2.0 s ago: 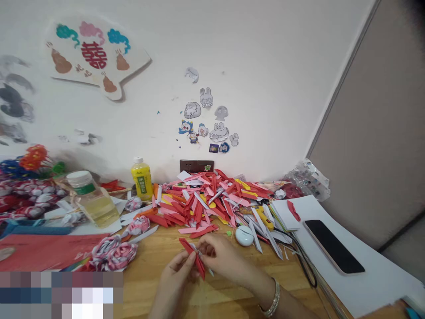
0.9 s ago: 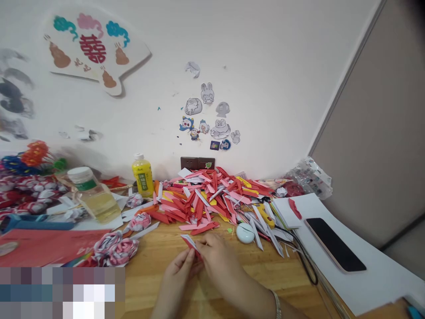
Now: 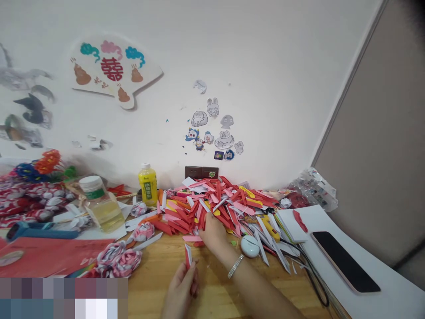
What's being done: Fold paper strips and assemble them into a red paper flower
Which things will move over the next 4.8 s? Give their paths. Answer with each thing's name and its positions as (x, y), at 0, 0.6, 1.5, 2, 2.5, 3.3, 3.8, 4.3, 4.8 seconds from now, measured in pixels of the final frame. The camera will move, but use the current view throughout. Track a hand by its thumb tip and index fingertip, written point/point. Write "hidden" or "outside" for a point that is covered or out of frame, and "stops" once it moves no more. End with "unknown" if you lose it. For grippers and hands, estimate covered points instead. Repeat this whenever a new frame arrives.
stack of red and white folded paper strips: (189, 259) (182, 260) (178, 260) (173, 260) (174, 261) (194, 267) (198, 262) (193, 258) (190, 258)
red folded paper strip: (203, 222) (196, 264) (192, 258) (195, 261) (195, 262) hidden hidden hidden hidden
left hand: (198, 260)/(196, 270) (193, 255)/(189, 272) (195, 254)/(188, 265) (188, 251)/(183, 263) (191, 253)/(185, 265) (192, 261)/(197, 255) (196, 268)/(195, 262) (199, 259)/(199, 264) (196, 259)/(201, 267)
right hand: (202, 230)/(204, 220) (200, 265)/(194, 263) (200, 263)/(200, 269) (201, 266)/(199, 267) (204, 270)/(203, 267) (205, 270)/(203, 277) (202, 271)/(199, 280) (207, 234)/(204, 233) (213, 217)/(206, 213)

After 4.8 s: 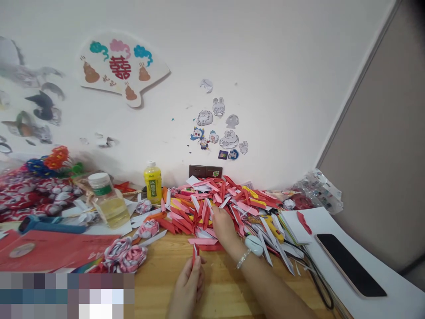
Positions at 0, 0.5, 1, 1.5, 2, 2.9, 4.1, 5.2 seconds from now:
stack of red and white folded paper strips: (195, 256) (195, 259) (197, 271) (203, 264) (206, 284) (210, 269) (212, 293) (212, 275)
white folded paper strip: (210, 207) (205, 255) (198, 260) hidden hidden hidden hidden hidden
left hand: (202, 258)/(206, 266) (199, 253)/(202, 272) (198, 258)/(203, 258) (211, 263)/(210, 281) (212, 260)/(214, 285) (217, 270)/(217, 279) (217, 267)/(218, 287) (217, 269)/(216, 287)
right hand: (217, 217)/(211, 212) (212, 267)/(203, 251) (205, 282)/(191, 270) (213, 265)/(203, 252) outside/(203, 244) (211, 270)/(206, 263) (215, 263)/(208, 259) (211, 272)/(209, 268)

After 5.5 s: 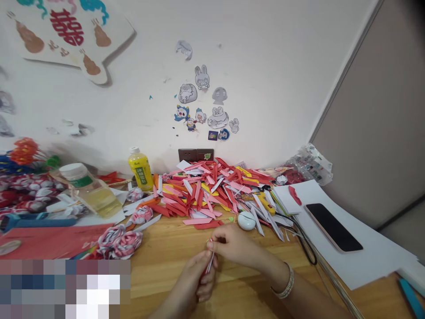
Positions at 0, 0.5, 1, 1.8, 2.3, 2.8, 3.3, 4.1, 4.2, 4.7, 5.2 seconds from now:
stack of red and white folded paper strips: (210, 260) (198, 247) (183, 244) (171, 240) (182, 241) (182, 242) (182, 243) (172, 239) stops
red folded paper strips: hidden hidden (180, 212) (190, 228) (194, 243) (196, 242) (191, 238) (181, 235) (182, 235) (187, 242) (192, 241)
pink folded paper strip: hidden hidden hidden (175, 220) (189, 237) stops
left hand: (213, 249)/(214, 266) (208, 247)/(198, 269) (193, 236)/(188, 260) (182, 227)/(181, 252) (199, 236)/(196, 243) (198, 235)/(193, 250) (197, 235)/(191, 253) (183, 229)/(187, 253) (185, 230)/(187, 253) (187, 231)/(186, 254) (186, 230)/(185, 251)
right hand: (208, 245)/(217, 255) (202, 220)/(203, 228) (189, 214)/(187, 212) (200, 235)/(200, 241) (199, 238)/(196, 234) (197, 238)/(196, 240) (197, 242)/(195, 241) (194, 248)/(186, 236) (194, 248)/(186, 236) (194, 250)/(189, 240) (202, 228)/(198, 223)

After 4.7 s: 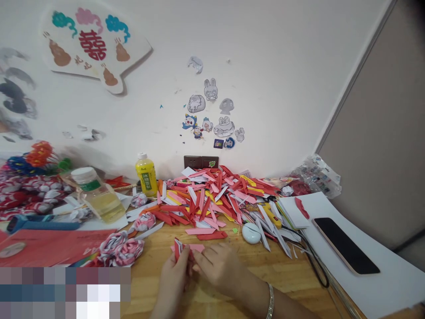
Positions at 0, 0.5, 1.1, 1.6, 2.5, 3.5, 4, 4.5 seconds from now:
red folded paper strips: (190, 253) (195, 252) (197, 253) (198, 248) hidden (194, 254) (195, 251) hidden
white folded paper strip: hidden hidden (206, 217) (196, 238) (193, 245) (195, 247) (201, 252) (199, 258)
right hand: (197, 262)/(192, 250) (205, 238)/(202, 232) (217, 225)/(211, 225) (208, 239)/(198, 234) (201, 253)/(194, 252) (205, 248)/(205, 249) (203, 251)/(197, 238) (202, 251)/(192, 256)

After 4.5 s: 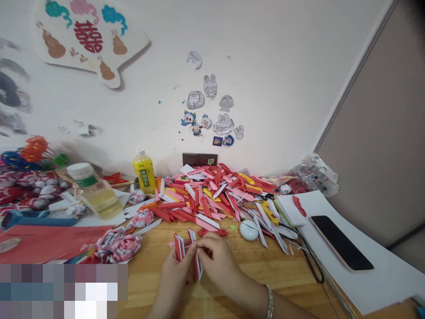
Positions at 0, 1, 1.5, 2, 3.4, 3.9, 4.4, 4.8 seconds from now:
red folded paper strip: (213, 233) (208, 233) (202, 226) (194, 237) (191, 242) (194, 245) (197, 248) (199, 250)
pink folded paper strip: (207, 226) (207, 226) (201, 225) (193, 225) (200, 234) stops
left hand: (199, 242)/(197, 245) (189, 236)/(188, 248) (193, 237)/(196, 249) (194, 237)/(191, 254) (195, 239)/(192, 260) (194, 242)/(187, 257) (191, 237)/(188, 258) (202, 241)/(197, 252)
right hand: (200, 248)/(189, 253) (216, 235)/(210, 233) (213, 230)/(212, 232) (203, 240)/(200, 243) (199, 249)/(193, 234) (198, 253)/(191, 242) unknown

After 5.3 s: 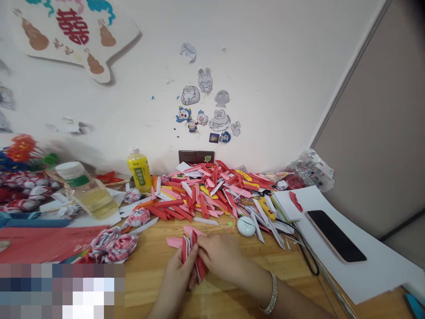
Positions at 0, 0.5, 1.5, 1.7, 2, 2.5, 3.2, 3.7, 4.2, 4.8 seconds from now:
stack of red and white folded paper strips: (191, 253) (192, 253) (189, 249) (189, 249) (188, 249) (179, 247) (193, 254) (194, 254) (196, 259) (201, 263)
white folded paper strip: (206, 221) (206, 221) (206, 221) (205, 222) (205, 219) (185, 241) (199, 255) hidden hidden hidden
left hand: (201, 242)/(196, 262) (205, 244)/(198, 264) (198, 239)/(198, 249) (199, 239)/(198, 248) (197, 238)/(197, 250) (187, 237)/(186, 256) (199, 239)/(201, 258) (203, 241)/(203, 258) (204, 247)/(203, 264) (210, 253)/(212, 273)
right hand: (199, 248)/(201, 250) (199, 254)/(199, 256) (212, 229)/(208, 222) (213, 228)/(210, 225) (213, 226)/(211, 229) (195, 250)/(182, 240) (198, 290)/(189, 227) (196, 287)/(188, 228) (198, 246)/(191, 227) (198, 244)/(207, 242)

